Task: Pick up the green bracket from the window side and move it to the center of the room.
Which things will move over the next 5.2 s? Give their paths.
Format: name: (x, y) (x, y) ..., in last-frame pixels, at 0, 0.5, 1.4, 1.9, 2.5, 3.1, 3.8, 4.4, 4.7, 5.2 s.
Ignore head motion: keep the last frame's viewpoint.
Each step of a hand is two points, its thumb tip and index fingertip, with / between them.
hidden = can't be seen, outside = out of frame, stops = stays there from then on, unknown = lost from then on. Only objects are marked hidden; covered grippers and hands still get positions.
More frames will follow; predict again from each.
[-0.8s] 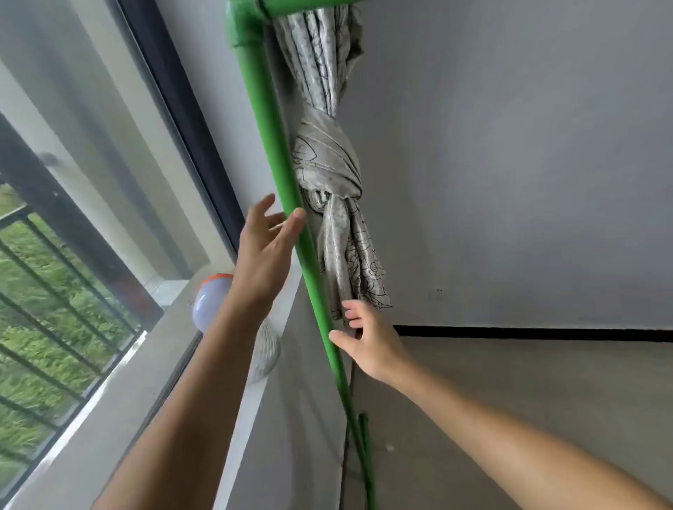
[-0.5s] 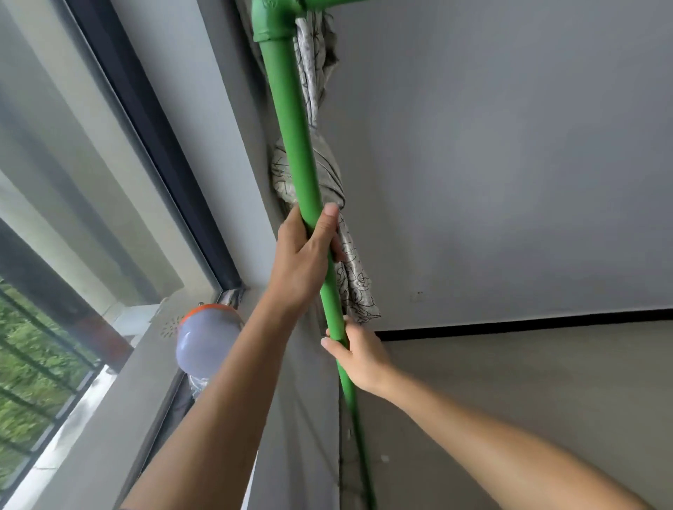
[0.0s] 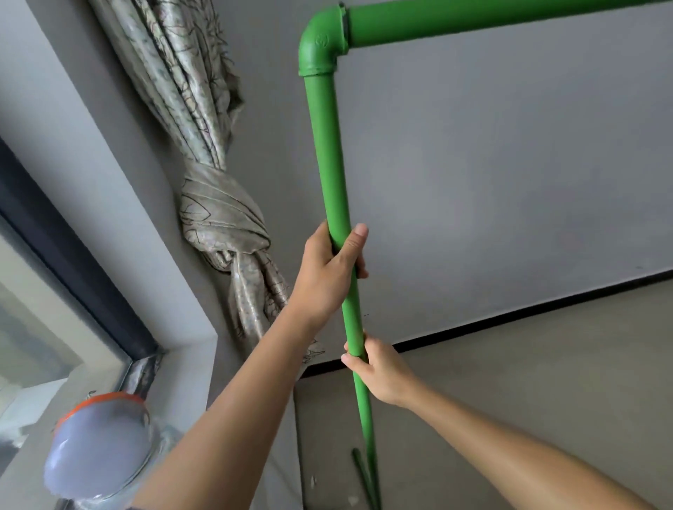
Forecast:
green pipe bracket rack: (336, 205) (482, 176) outside outside outside outside outside outside outside outside
left hand: (364, 224)/(356, 244) (514, 198)/(494, 218) outside outside outside outside outside outside outside outside
right hand: (342, 354)/(346, 354) (438, 319)/(450, 329) (560, 280)/(567, 299) (644, 257)/(657, 268) outside outside (647, 162)/(658, 162) (629, 156)/(635, 158) (660, 182)/(661, 183) outside

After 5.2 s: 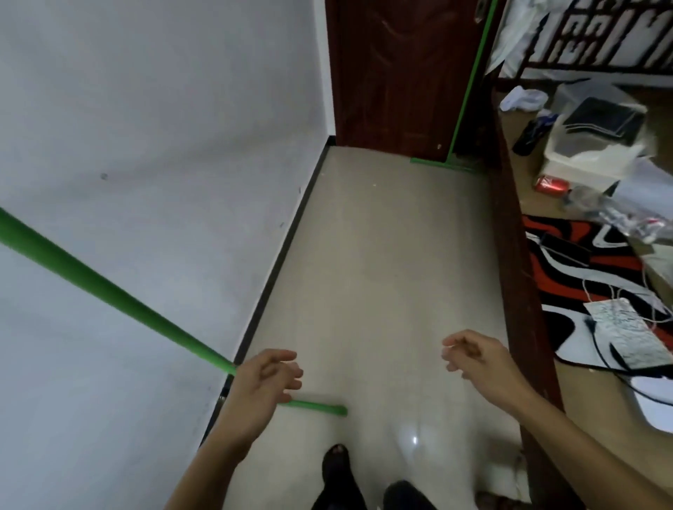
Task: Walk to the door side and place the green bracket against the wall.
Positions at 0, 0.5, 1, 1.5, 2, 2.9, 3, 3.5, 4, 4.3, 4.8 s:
green pipe bracket rack: (126, 305) (126, 305) (126, 305) (126, 305) (126, 305) outside outside outside outside outside outside
left hand: (291, 367)/(300, 358) (379, 257)/(384, 255) (429, 152)/(433, 150) (442, 85)/(446, 85) (442, 29)/(445, 29) (451, 1)/outside outside outside outside outside outside
right hand: (445, 352)/(442, 350) (516, 276)/(513, 272) (546, 179)/(544, 176) (529, 85)/(528, 81) (505, 42)/(503, 40) outside outside outside outside outside outside

